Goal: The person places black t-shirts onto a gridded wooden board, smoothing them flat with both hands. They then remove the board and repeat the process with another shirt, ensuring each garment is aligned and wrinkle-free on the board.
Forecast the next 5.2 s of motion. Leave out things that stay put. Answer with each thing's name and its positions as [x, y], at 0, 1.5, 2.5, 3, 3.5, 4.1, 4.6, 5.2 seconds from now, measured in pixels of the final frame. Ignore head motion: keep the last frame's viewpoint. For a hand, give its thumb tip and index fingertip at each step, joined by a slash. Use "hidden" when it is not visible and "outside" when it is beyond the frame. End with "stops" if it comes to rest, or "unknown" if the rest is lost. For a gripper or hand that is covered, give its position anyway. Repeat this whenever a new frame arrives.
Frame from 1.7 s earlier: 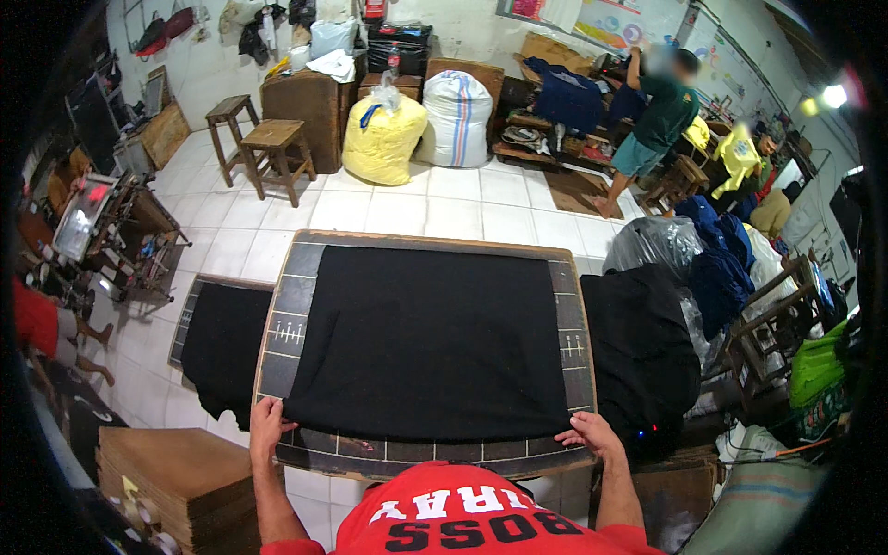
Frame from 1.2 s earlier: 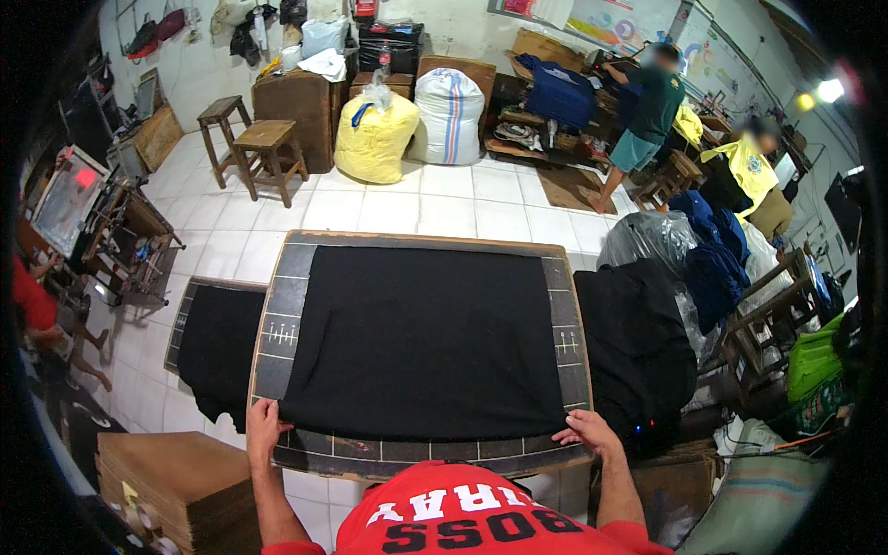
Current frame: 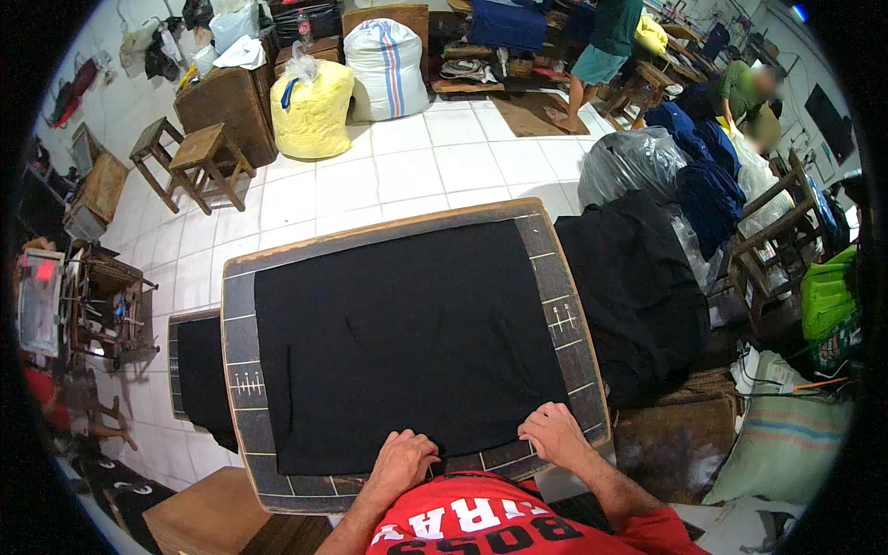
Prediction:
black t-shirt: [405, 347] [405, 350] [408, 348] [411, 350] [403, 356] [397, 350] [402, 348] [389, 362]
left hand: [436, 460]/[434, 454] [414, 421]/[405, 420] [418, 281]/[401, 249] [415, 276]/[391, 247] [374, 276]/[342, 251] [293, 294]/[269, 276] [318, 348]/[304, 328] [338, 470]/[327, 453]
right hand: [526, 438]/[524, 434] [533, 438]/[533, 436] [511, 276]/[522, 247] [496, 249]/[506, 220] [465, 266]/[472, 234] [469, 264]/[474, 232] [507, 316]/[511, 286] [559, 391]/[550, 381]

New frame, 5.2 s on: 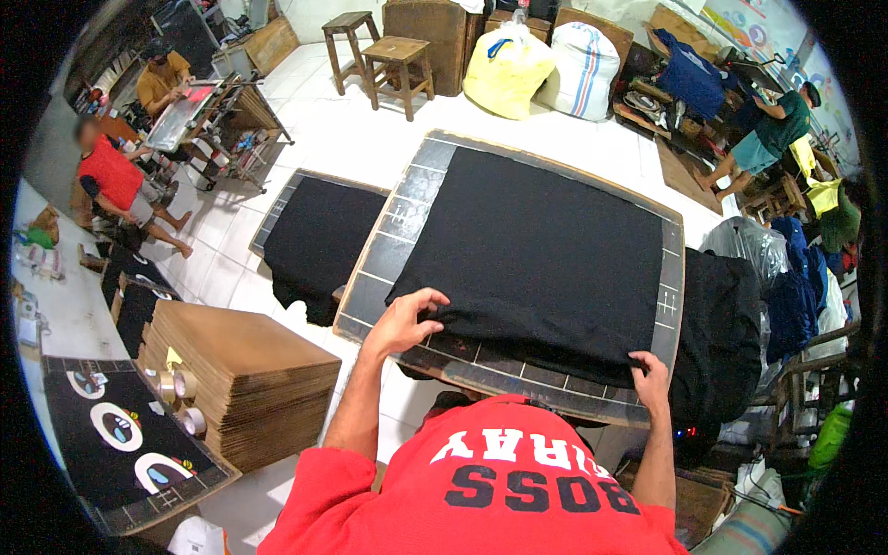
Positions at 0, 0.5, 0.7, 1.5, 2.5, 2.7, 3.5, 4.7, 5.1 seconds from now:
black t-shirt: [538, 261] [535, 284] [531, 297] [534, 317] [536, 285] [533, 275] [530, 278] [534, 272] [531, 269]
left hand: [441, 326]/[441, 306] [403, 398]/[411, 374] [391, 408]/[402, 391] [364, 411]/[372, 407] [404, 398]/[405, 396] [410, 366]/[410, 367] [424, 237]/[415, 238] [424, 251]/[409, 232] [404, 302]/[380, 273]
right hand: [635, 367]/[634, 355] [625, 416]/[621, 412] [611, 437]/[608, 432] [569, 468]/[566, 460] [563, 446]/[574, 444] [533, 405]/[538, 410] [459, 180]/[465, 156] [433, 256]/[427, 230] [422, 296]/[411, 267]

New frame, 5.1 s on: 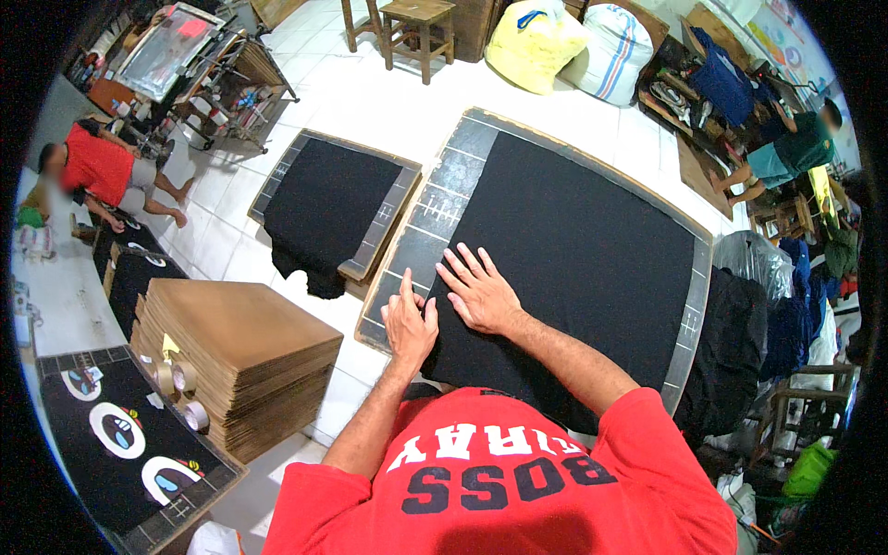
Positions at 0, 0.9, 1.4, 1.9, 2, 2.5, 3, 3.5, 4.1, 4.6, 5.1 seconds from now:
left hand: [431, 302]/[406, 269] [408, 321]/[391, 296] [531, 307]/[529, 268] [548, 389]/[571, 353] [524, 427]/[554, 403] [559, 393]/[584, 363] [636, 318]/[648, 284] [675, 263]/[681, 238] [675, 267]/[683, 248] [662, 316]/[676, 299] [636, 381]/[655, 363]
right hand: [452, 297]/[441, 264] [427, 375]/[411, 345] [664, 353]/[671, 340] [644, 451]/[651, 446] [639, 450]/[646, 445] [655, 446]/[659, 438] [679, 373]/[677, 372] [674, 295]/[677, 299] [673, 286]/[676, 290] [670, 314]/[680, 312] [653, 374]/[666, 370]

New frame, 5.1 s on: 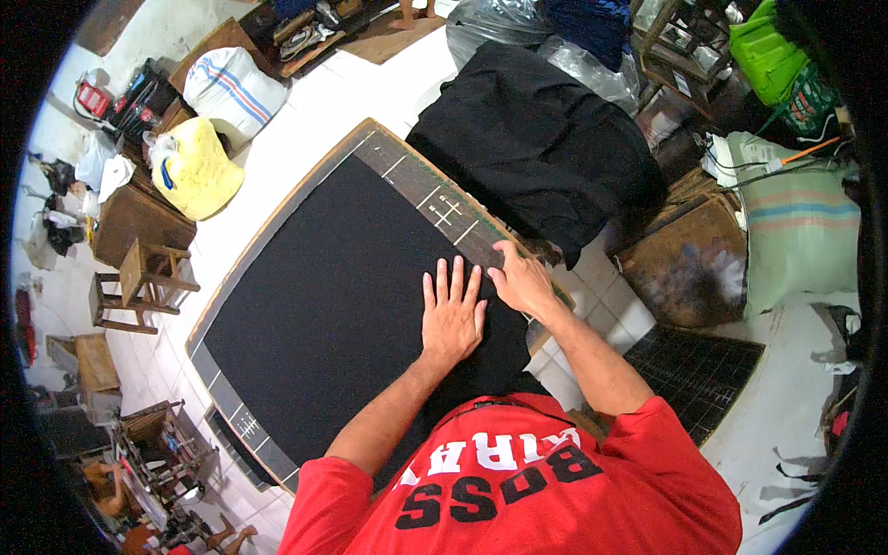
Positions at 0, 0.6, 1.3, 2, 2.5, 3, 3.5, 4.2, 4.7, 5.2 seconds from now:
gridded wooden board: outside outside outside outside outside outside outside outside outside [294, 553]
left hand: [483, 303]/[476, 267] [521, 354]/[524, 319] [477, 398]/[485, 361] [468, 366]/[461, 329] [457, 422]/[456, 393] [385, 447]/[346, 443] [372, 496]/[341, 499] [486, 525]/[486, 524] [452, 522]/[453, 518] [429, 547]/[425, 546]
right hand: [492, 270]/[499, 246] [529, 300]/[540, 281] [575, 311]/[579, 298] [576, 318]/[572, 310] [468, 340]/[465, 309] [457, 337]/[454, 301] [366, 485]/[333, 478] outside/[343, 548] outside/[338, 546] [293, 528]/[284, 520]

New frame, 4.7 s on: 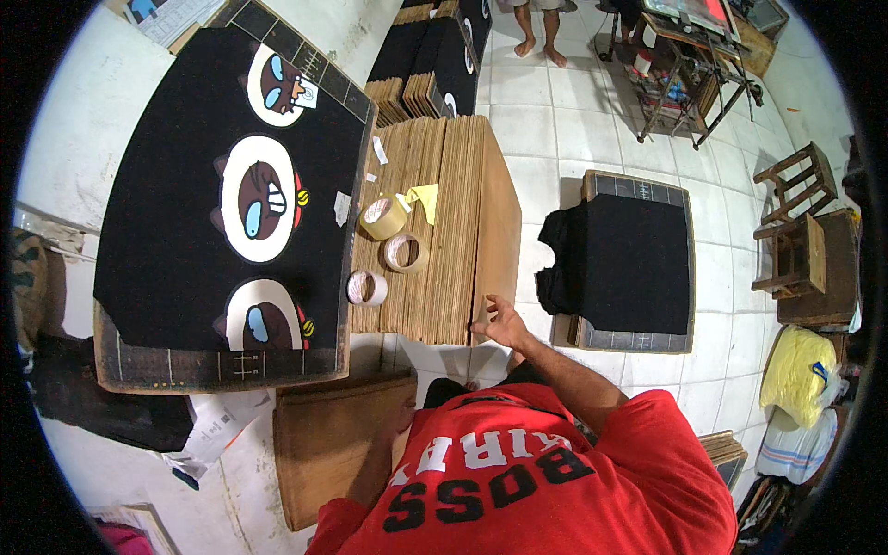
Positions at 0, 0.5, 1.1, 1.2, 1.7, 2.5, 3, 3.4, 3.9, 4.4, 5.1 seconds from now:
gridded wooden board: [498, 229] [545, 235] [721, 475] [721, 491] [669, 479] [658, 474] [664, 481] [671, 480] [681, 493] [681, 503] [681, 503]
left hand: [416, 403]/[417, 396] [411, 381]/[413, 368] [519, 326]/[508, 290] [524, 313]/[514, 280] [540, 277]/[524, 281] [640, 256]/[615, 250] [658, 263]/[659, 237] [652, 270]/[655, 245] [645, 371]/[686, 319] [730, 349]/[756, 327] [757, 341]/[762, 339]
right hand: [472, 327]/[491, 295] [558, 280]/[573, 273] unknown

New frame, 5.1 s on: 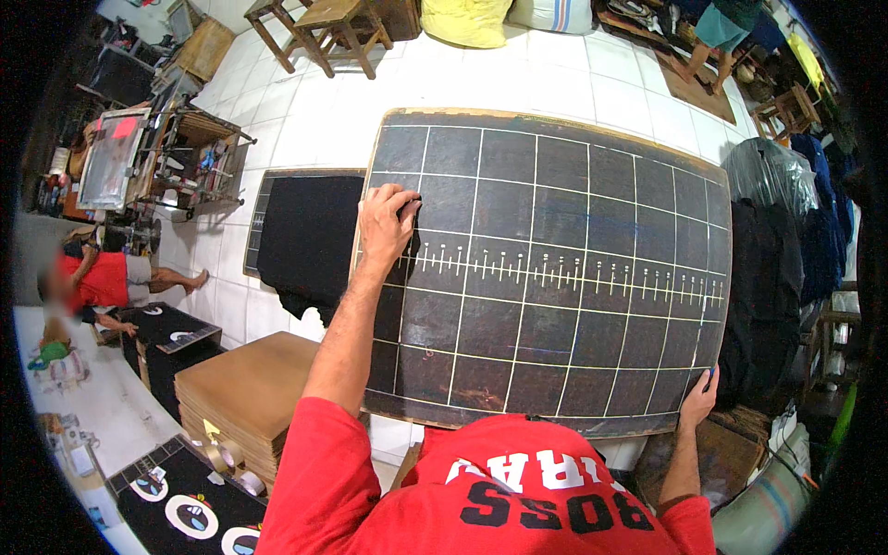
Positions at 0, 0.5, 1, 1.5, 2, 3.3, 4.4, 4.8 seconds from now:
left hand: [416, 203]/[414, 198] [413, 204]/[409, 199] [408, 198]/[407, 192] [404, 204]/[404, 201] [411, 198]/[406, 194] [402, 243]/[399, 241] [399, 228]/[399, 223] [401, 232]/[402, 228]

